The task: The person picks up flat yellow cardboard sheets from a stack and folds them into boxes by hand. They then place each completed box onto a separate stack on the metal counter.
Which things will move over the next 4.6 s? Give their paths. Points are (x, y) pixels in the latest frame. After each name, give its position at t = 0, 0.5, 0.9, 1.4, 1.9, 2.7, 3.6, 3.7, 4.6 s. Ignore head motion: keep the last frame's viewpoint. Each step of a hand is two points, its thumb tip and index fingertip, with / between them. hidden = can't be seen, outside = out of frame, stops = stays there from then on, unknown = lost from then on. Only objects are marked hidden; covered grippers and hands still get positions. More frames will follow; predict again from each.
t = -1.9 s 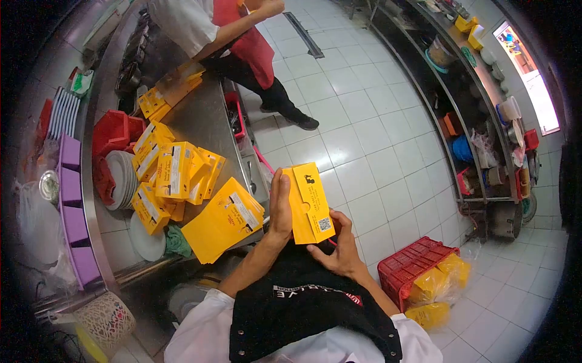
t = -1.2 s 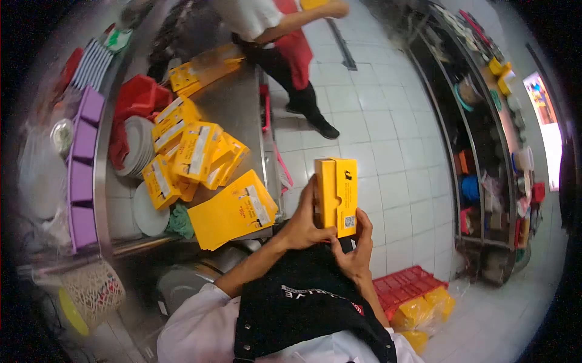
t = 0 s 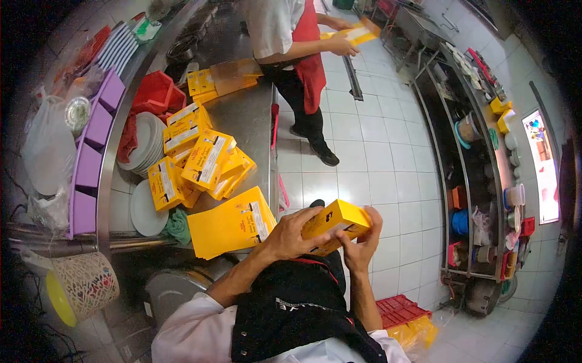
yellow cardboard box: (336, 224) (327, 209) (199, 77) (189, 96) (188, 106) stops
yellow cardboard box: (231, 223) (231, 223) (231, 223) (231, 223) (231, 223) (247, 220) (348, 226) (350, 230) (338, 241)
left hand: (326, 233)/(320, 207) (310, 202)/(300, 204) (191, 81)/(194, 84) (189, 97)/(187, 100) (198, 105)/(187, 107) (290, 226)/(289, 225) (340, 221)/(341, 217) (342, 225)/(342, 220) (335, 245)/(350, 213)
right hand: (338, 230)/(363, 210) (371, 229)/(377, 211) (361, 244)/(359, 241) (361, 279)/(358, 280) (365, 260)/(365, 259) (285, 213)/(284, 208) (374, 234)/(395, 222) (374, 236)/(392, 230) (359, 250)/(371, 233)

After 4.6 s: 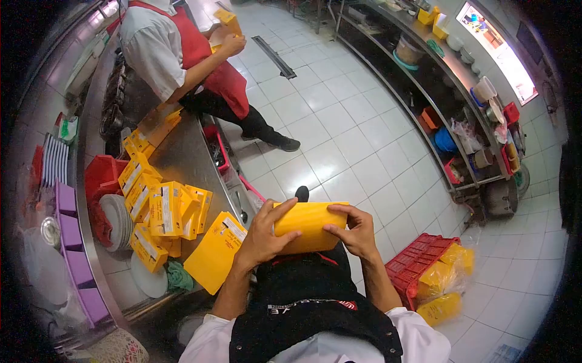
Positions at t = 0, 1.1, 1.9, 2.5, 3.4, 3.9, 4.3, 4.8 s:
yellow cardboard box: (309, 226) (306, 241) (300, 208) (301, 215) (299, 228) (301, 227) (296, 234) (299, 224)
left hand: (295, 235)/(293, 199) (295, 246)/(294, 241) (286, 226)/(277, 211) (294, 234)/(289, 210) (290, 233)/(285, 225) (292, 233)/(287, 227) (287, 226)/(262, 213) (298, 240)/(290, 221)
right hand: (324, 228)/(329, 206) (319, 248)/(323, 244) (325, 228)/(326, 217) (320, 231)/(323, 213) (317, 235)/(321, 225) (325, 231)/(334, 219) (325, 234)/(325, 224) (323, 240)/(326, 220)

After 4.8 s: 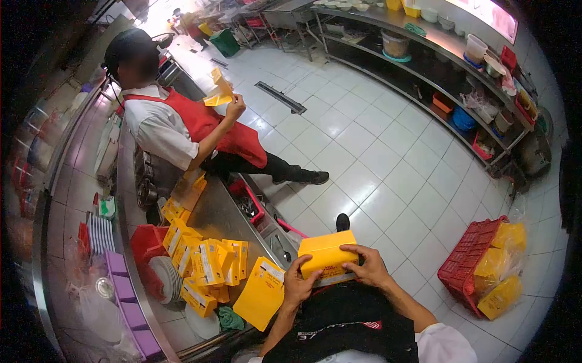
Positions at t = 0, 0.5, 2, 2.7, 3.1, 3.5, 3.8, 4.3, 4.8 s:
yellow cardboard box: (328, 254) (332, 267) (335, 256) (331, 265) (323, 261) (315, 199) (317, 206) (325, 261) (335, 287)
left hand: (321, 270)/(311, 255) (321, 278)/(316, 268) (321, 271)/(317, 266) (311, 274)/(317, 258) (307, 276)/(297, 266) (297, 253)/(290, 248) (289, 258)/(284, 259) (312, 263)/(285, 239) (301, 280)/(308, 273)
right hand: (343, 266)/(343, 248) (349, 272)/(349, 262) (351, 259)/(359, 243) (356, 268)/(340, 251) (352, 275)/(357, 264) (356, 247)/(355, 244) (352, 254)/(364, 228) (348, 252)/(350, 236) (367, 266)/(351, 259)

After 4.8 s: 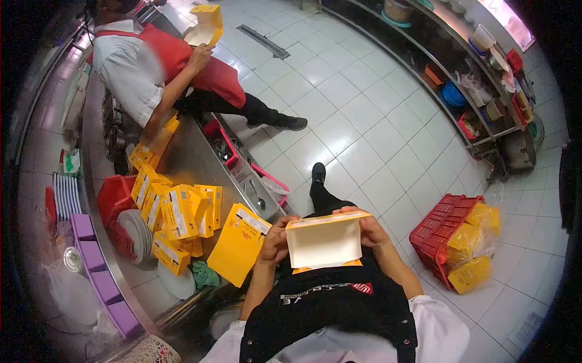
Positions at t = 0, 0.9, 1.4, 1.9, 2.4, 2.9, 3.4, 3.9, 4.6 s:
yellow cardboard box: (325, 241) (319, 221) (319, 223) (327, 207) (312, 191) (290, 198) (298, 198) (136, 196) (148, 205)
left hand: (286, 232)/(294, 223) (306, 204)/(275, 185) (282, 215)/(283, 197) (320, 243)/(295, 206) (293, 198)/(292, 178) (266, 195)/(287, 178) (293, 199)/(278, 186) (133, 202)/(138, 203) (137, 225)/(144, 218)
right hand: (360, 220)/(342, 210) (332, 190)/(330, 189) (355, 203)/(342, 183) (359, 207)/(356, 187) (335, 218)/(344, 181) (311, 242)/(314, 201) (309, 242)/(305, 212) (339, 210)/(341, 194) (259, 230)/(262, 215)

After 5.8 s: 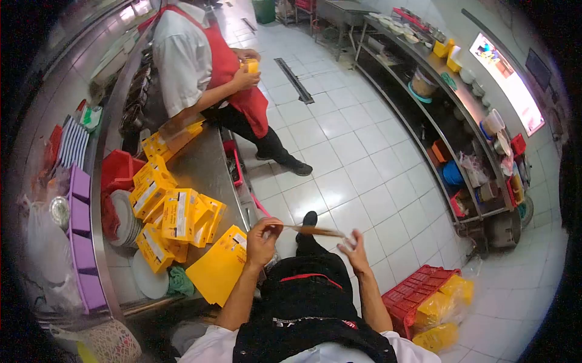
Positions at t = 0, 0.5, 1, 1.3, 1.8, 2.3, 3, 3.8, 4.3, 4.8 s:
yellow cardboard box: (313, 231) (321, 236) (322, 240) (323, 245) (321, 246) (318, 229) (323, 246) (315, 257) (313, 255) (313, 244)
left hand: (280, 227)/(279, 222) (298, 223)/(295, 217) (308, 242)/(313, 222) (308, 251)/(311, 242) (307, 252)/(306, 237) (305, 248)/(300, 233) (310, 255)/(311, 241) (305, 265)/(303, 256) (304, 265)/(305, 258) (304, 244)/(295, 232)
right hand: (342, 242)/(353, 230) (343, 234)/(351, 232) (332, 244)/(338, 229) (330, 253)/(334, 246) (338, 254)/(350, 238) (335, 256)/(335, 241) (332, 257)/(336, 244) (326, 270)/(331, 257) (326, 269)/(330, 262) (326, 258)/(330, 246)

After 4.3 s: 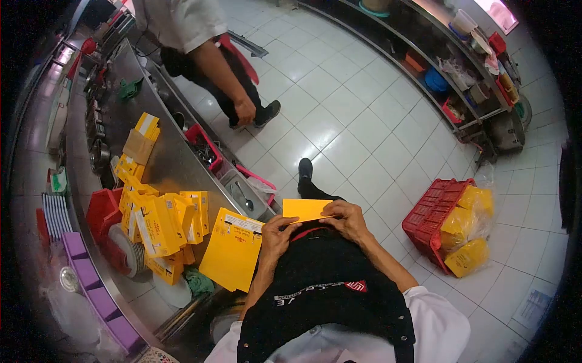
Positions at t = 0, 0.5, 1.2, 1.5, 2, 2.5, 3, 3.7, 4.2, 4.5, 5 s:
yellow cardboard box: (306, 211) (301, 200) (298, 189) (300, 196) (308, 219) (286, 184) (290, 145) (316, 175) (306, 232) (308, 234) (304, 218)
left hand: (298, 225)/(297, 218) (290, 204)/(276, 194) (282, 203)/(271, 189) (285, 205)/(290, 192) (264, 213)/(290, 198) (285, 235)/(269, 220) (270, 209)/(264, 203) (282, 241)/(274, 223) (276, 222)/(274, 217) (269, 235)/(281, 221) (271, 217)/(272, 212)
right hand: (322, 222)/(324, 213) (319, 210)/(319, 196) (320, 204)/(329, 186) (323, 216)/(318, 188) (352, 203)/(330, 196) (333, 217)/(342, 205) (332, 197)/(334, 192) (324, 181)/(331, 158) (325, 208)/(319, 200) (334, 208)/(321, 206) (319, 194)/(316, 189)

